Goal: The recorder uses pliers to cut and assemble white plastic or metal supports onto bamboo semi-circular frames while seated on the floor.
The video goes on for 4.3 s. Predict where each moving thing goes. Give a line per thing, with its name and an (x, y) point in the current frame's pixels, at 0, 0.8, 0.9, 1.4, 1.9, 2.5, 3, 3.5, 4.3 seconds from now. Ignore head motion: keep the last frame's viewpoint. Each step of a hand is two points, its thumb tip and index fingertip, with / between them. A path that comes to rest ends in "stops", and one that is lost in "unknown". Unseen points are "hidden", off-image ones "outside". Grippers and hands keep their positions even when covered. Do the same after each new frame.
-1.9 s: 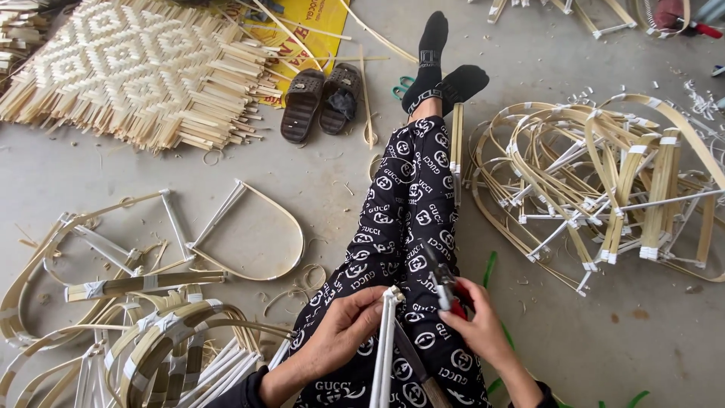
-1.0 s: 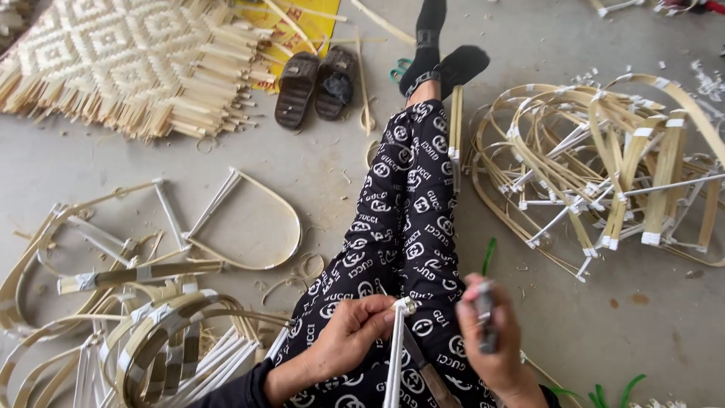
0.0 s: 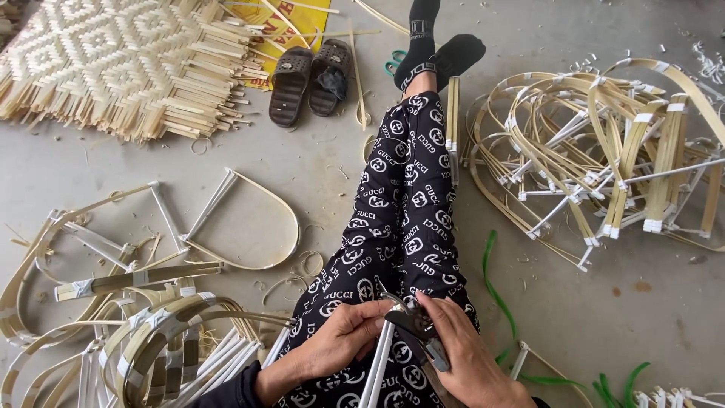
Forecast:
red-handled cutting pliers: (421, 331) (436, 271) (409, 270) (409, 270) (409, 270) (405, 260) (414, 281) (494, 283) (494, 303)
bamboo arch frame with white crossbar: (378, 360) (348, 318) (338, 298) (500, 177) (544, 165) (691, 126) stops
bamboo arch frame with white crossbar: (242, 221) (242, 221) (242, 221) (218, 238) (241, 207) (410, 293) (364, 330) (372, 352) (376, 349)
left hand: (387, 320)/(406, 312) (329, 247)/(341, 226) (309, 232)/(316, 211) (303, 226)/(284, 214) (282, 231)/(278, 216) (354, 307)/(382, 290) (380, 263)/(398, 253) (376, 303)/(392, 299) (382, 298)/(396, 293)
right hand: (420, 351)/(424, 290) (415, 297)/(442, 244) (417, 298)/(422, 257) (557, 238)/(551, 224) (455, 257)/(442, 243) (412, 260)/(404, 256) (395, 308)/(408, 254) (473, 291)/(488, 264) (453, 309)/(460, 281)

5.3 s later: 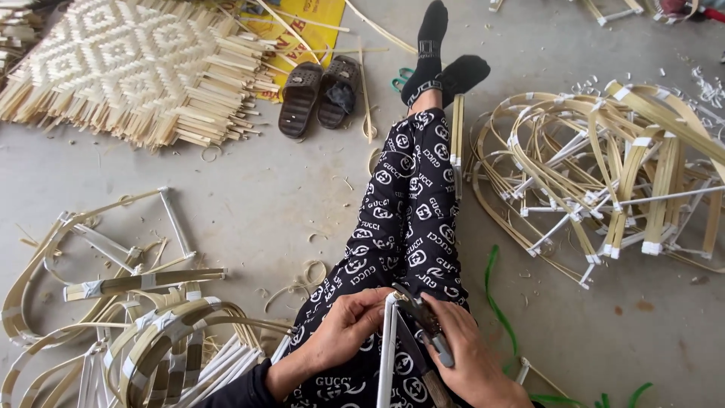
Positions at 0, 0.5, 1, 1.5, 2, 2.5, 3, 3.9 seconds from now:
red-handled cutting pliers: (428, 324) (423, 323) (471, 277) (423, 254) (485, 287) (476, 303) (465, 331) (431, 324)
bamboo arch frame with white crossbar: (386, 351) (384, 353) (361, 277) (380, 331) (382, 328) (393, 345) (383, 347) (382, 350)
left hand: (388, 308)/(404, 298) (388, 311)/(404, 306) (312, 241)/(312, 206) (376, 289)/(387, 263) (378, 275)/(395, 267) (388, 301)/(399, 298) (391, 303)/(404, 302) (388, 303)/(400, 305)
right hand: (427, 336)/(431, 292) (422, 326)/(421, 294) (439, 289)/(435, 280) (387, 287)/(392, 276) (452, 293)/(470, 259) (457, 292)/(468, 267) (440, 330)/(436, 305) (429, 330)/(425, 303)

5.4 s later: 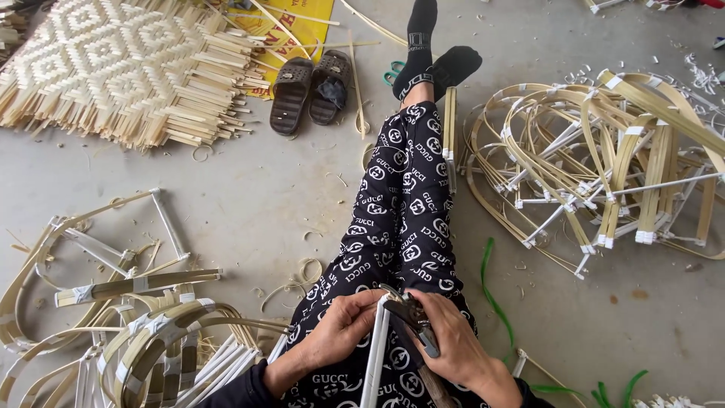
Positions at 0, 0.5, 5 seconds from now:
red-handled cutting pliers: (412, 320) (424, 260) (418, 269)
bamboo arch frame with white crossbar: (375, 354) (285, 312) hidden
left hand: (383, 310)/(399, 301) (308, 243)/(322, 239) (93, 340)/(111, 312)
right hand: (410, 329)/(413, 286) (405, 281)/(425, 248) unknown

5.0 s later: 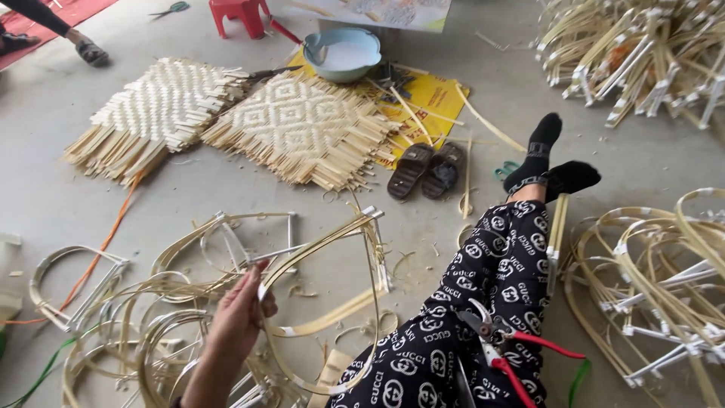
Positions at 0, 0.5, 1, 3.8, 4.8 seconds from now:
red-handled cutting pliers: (498, 340) (498, 340) (498, 340) (478, 328) (491, 379)
bamboo arch frame with white crossbar: (321, 297) (328, 300) (328, 300) (414, 345) (460, 390)
left hand: (250, 276)/(262, 264) (313, 288)/(303, 262) (307, 244)/(310, 235) (426, 335)/(439, 323) (465, 339)/(477, 342)

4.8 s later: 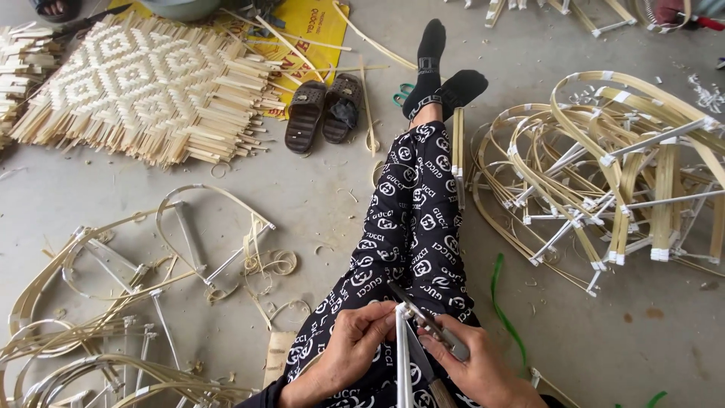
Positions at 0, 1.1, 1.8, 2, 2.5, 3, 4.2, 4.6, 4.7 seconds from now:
red-handled cutting pliers: (433, 326) (430, 337) (464, 291) (465, 272) (438, 295) (473, 312) (424, 340) (448, 273) (446, 267)
bamboo arch frame with white crossbar: (403, 357) (394, 365) (368, 313) (371, 299) (377, 345) (407, 353) (392, 366) (353, 341) (340, 332)
left hand: (395, 317)/(408, 313) (400, 324)/(417, 318) (322, 260)/(336, 234) (318, 277)/(318, 236) (410, 307)/(416, 292) (405, 314)/(418, 308) (393, 328)/(410, 317) (372, 294)/(384, 271) (370, 298)/(374, 257)
right hand: (432, 342)/(425, 333) (433, 359)/(435, 307) (442, 301)/(443, 304) (437, 293)/(425, 279) (406, 312)/(400, 307) (468, 305)/(489, 282) (426, 340)/(425, 314) (436, 291)/(456, 266) (425, 293)/(455, 240)

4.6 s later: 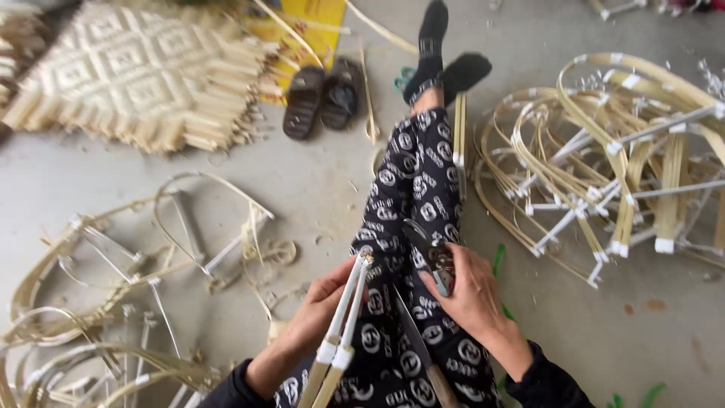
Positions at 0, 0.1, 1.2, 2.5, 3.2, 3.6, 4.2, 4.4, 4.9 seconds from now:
red-handled cutting pliers: (435, 261) (433, 254) (413, 242) (413, 242) (449, 257) (428, 280) (449, 266) (448, 267) (518, 269)
bamboo arch frame with white crossbar: (340, 334) (323, 329) (374, 248) (591, 130) stops
bamboo arch frame with white crossbar: (211, 224) (211, 224) (211, 224) (176, 225) (189, 254) (299, 345) (198, 198) (198, 196) (359, 340)
left hand: (358, 286)/(370, 262) (356, 291)/(359, 249) (309, 237)/(300, 198) (227, 226)/(232, 211) (166, 206)/(178, 191) (320, 271)/(340, 260) (151, 165)/(142, 137) (132, 168)/(118, 140) (363, 297)/(379, 293)
right hand: (422, 280)/(442, 254) (411, 282)/(440, 228) (431, 291)/(432, 266) unknown

